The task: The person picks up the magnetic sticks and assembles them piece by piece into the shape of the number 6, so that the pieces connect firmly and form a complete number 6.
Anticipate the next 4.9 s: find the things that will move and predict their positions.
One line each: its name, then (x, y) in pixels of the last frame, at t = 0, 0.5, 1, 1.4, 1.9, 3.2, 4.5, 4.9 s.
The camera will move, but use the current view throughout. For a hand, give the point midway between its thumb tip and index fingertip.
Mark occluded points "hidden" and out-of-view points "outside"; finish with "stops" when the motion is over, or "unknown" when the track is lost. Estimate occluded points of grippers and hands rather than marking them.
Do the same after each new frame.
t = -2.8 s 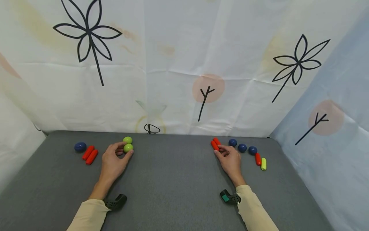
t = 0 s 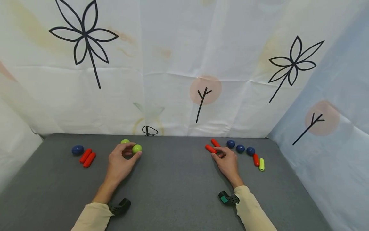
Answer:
lime green magnetic ball: (137, 149) (156, 145) (162, 140) stops
red magnetic stick: (210, 149) (210, 149) (211, 149) (211, 149) (211, 149) (210, 148) (185, 139) (181, 139)
left hand: (136, 149) (155, 145) (162, 140) stops
right hand: (213, 152) (213, 152) (212, 152) (212, 152) (212, 152) (212, 151) (187, 141) (183, 141)

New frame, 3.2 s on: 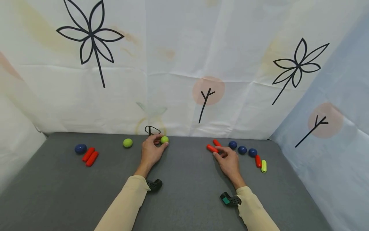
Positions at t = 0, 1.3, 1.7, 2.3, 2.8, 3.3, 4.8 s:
red magnetic stick: (212, 149) (188, 139) (184, 139) (178, 141) stops
right hand: (214, 151) (189, 141) (186, 141) (179, 142) (176, 142) (176, 142) (189, 140)

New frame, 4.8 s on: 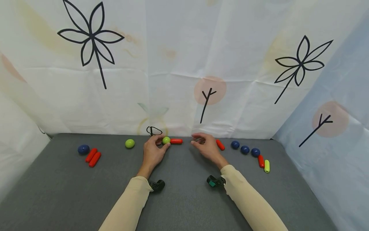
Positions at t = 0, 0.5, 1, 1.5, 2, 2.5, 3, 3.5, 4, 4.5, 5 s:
dark blue magnetic ball: (235, 145) (235, 145) (235, 145) (235, 145) (235, 145) (235, 145) (235, 145) (235, 144) (235, 142) (227, 140) (212, 141)
right hand: (191, 140) (205, 140) (216, 142) (226, 141) (234, 138) (236, 140) (235, 142) (235, 143) (234, 141) (226, 140) (211, 141)

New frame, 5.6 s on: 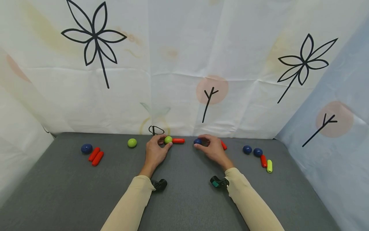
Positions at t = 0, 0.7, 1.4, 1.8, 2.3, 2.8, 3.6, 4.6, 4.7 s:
dark blue magnetic ball: (198, 142) (189, 142) stops
left hand: (168, 140) (168, 140) (168, 139) (168, 139) (168, 139) (168, 139) (167, 139) (163, 137) (160, 137)
right hand: (195, 142) (187, 142) stops

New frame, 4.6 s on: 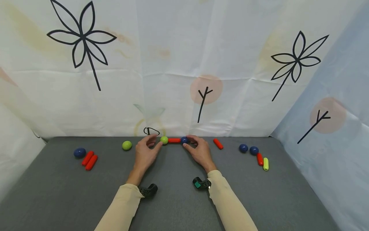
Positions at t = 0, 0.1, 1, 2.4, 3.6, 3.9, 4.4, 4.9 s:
left hand: (158, 139) (155, 139) (120, 137) (90, 146) (84, 153) (85, 155) stops

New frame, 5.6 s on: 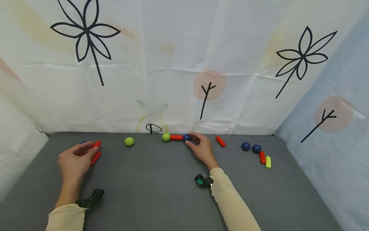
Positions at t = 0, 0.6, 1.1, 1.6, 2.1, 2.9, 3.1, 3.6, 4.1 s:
red magnetic stick: (96, 146) (116, 142) (127, 144) (137, 147) (147, 148) (163, 149) (165, 147) (165, 144) (165, 143)
left hand: (91, 145) (112, 142) (124, 144) (135, 146) (144, 149) (161, 148) (162, 147) (163, 143) (163, 143)

